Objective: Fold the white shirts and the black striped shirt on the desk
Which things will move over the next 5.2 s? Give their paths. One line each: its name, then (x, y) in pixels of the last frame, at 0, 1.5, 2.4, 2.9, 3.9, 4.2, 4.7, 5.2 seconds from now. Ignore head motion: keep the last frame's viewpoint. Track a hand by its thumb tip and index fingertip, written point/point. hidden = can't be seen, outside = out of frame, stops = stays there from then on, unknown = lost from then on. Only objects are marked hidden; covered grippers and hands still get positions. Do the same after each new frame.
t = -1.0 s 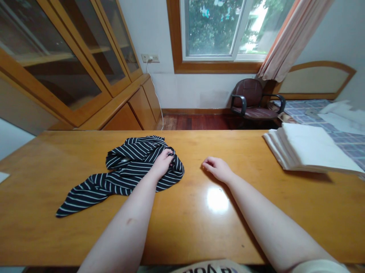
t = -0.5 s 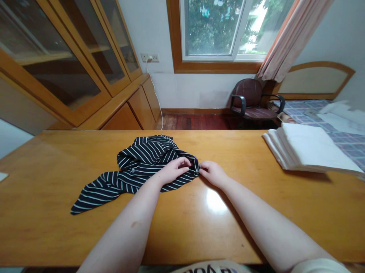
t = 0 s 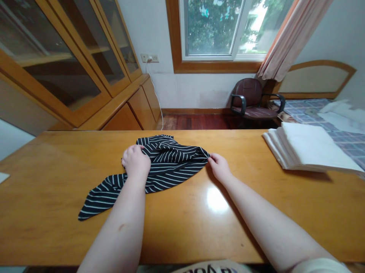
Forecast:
black striped shirt: (157, 167) (187, 170) (190, 171) (192, 175) (191, 185) (193, 187) (192, 183) (193, 182)
left hand: (144, 155)/(144, 148) (178, 165)/(186, 158) (160, 154)/(161, 151) (160, 152)/(167, 150) (166, 152)/(165, 146) (170, 167)/(172, 153) (157, 153)/(155, 157) (161, 157)/(160, 153)
right hand: (208, 158)/(206, 160) (204, 166)/(201, 165) (230, 147)/(227, 149) (219, 152)/(218, 146) (213, 154)/(217, 157) (211, 157)/(215, 158) (225, 150)/(226, 152) (215, 156)/(214, 154)

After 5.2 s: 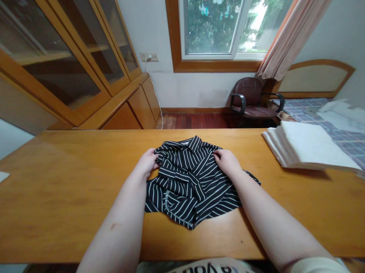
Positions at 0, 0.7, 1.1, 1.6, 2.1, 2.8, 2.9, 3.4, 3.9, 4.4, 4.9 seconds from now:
black striped shirt: (193, 180) (194, 178) (193, 177) (192, 177) (192, 176) (191, 175) (190, 175) (189, 174) (188, 175) (188, 170) (189, 170)
left hand: (161, 155)/(160, 152) (162, 156)/(157, 158) (154, 153)/(154, 150) (147, 147)/(144, 143) (169, 162)/(174, 163) (154, 151)/(148, 148) (168, 155)/(165, 147) (179, 162)/(175, 150) (177, 162)/(173, 149) (173, 160)/(168, 148) (172, 157)/(167, 147)
right hand: (215, 154)/(214, 153) (217, 150)/(223, 148) (216, 150)/(222, 149) (217, 150)/(221, 149) (216, 151)/(221, 149) (216, 151)/(221, 149) (215, 151)/(220, 149) (208, 161)/(206, 151) (226, 146)/(221, 145) (252, 144)/(256, 139) (219, 151)/(221, 146)

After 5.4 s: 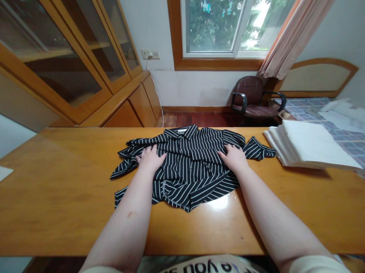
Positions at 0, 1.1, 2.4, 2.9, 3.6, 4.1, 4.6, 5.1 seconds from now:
left hand: (165, 152)/(156, 145) (176, 153)/(173, 147) (179, 148)/(176, 141) (179, 146)/(177, 138) (175, 151)/(171, 152) (179, 153)/(167, 144) (190, 162)/(191, 152) (198, 173)/(197, 159)
right hand: (219, 151)/(225, 146) (211, 156)/(210, 152) (209, 160)/(209, 148) (209, 160)/(210, 147) (212, 156)/(211, 148) (213, 155)/(211, 147) (213, 156)/(216, 145) (230, 148)/(239, 145)

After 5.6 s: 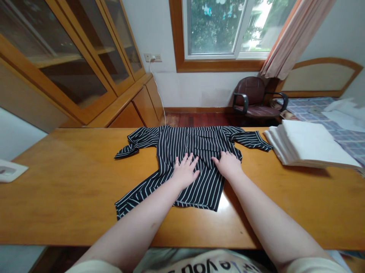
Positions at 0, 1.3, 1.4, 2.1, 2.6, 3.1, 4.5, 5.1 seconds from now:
black striped shirt: (190, 165) (194, 171) (194, 171) (196, 179) (193, 181) stops
left hand: (200, 171)/(198, 157) (190, 172)/(191, 159) (189, 172)/(191, 160) (189, 171)/(191, 159) (159, 164)/(152, 155) (153, 167)/(158, 165) (170, 183)/(172, 168) (202, 230)/(203, 205)
right hand: (214, 156)/(220, 154) (229, 210)/(224, 206) (231, 209)/(226, 201) (224, 164)/(228, 153) (223, 165)/(226, 153) (224, 166)/(226, 154) (217, 175)/(216, 160) (217, 169)/(217, 155)

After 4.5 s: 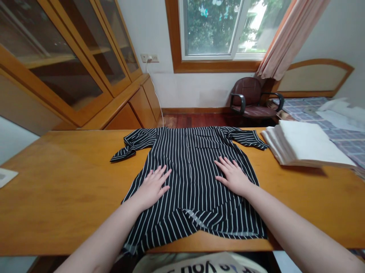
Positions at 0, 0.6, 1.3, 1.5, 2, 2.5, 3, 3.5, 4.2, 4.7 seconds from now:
left hand: (168, 185)/(171, 170) (202, 233)/(202, 207) (255, 237)/(261, 220) (241, 205)/(246, 197) (181, 160)/(177, 148) (179, 167)/(174, 156) (177, 174)/(172, 161) (176, 176)/(171, 164) (179, 175)/(171, 166) (177, 156)/(171, 147)
right hand: (216, 176)/(215, 161) (216, 170)/(216, 156) (216, 156)/(216, 157) (217, 151)/(217, 144) (219, 158)/(224, 146) (218, 164)/(223, 151) (219, 170)/(225, 156) (204, 155)/(211, 144) unknown

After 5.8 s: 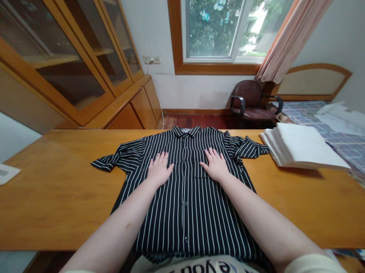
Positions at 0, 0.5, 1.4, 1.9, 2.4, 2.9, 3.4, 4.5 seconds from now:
left hand: (172, 163)/(166, 153) (182, 156)/(174, 147) (189, 160)/(185, 150) (196, 166)/(196, 155) (196, 167)/(196, 155) (195, 166)/(195, 155) (203, 156)/(202, 150) (188, 160)/(187, 155)

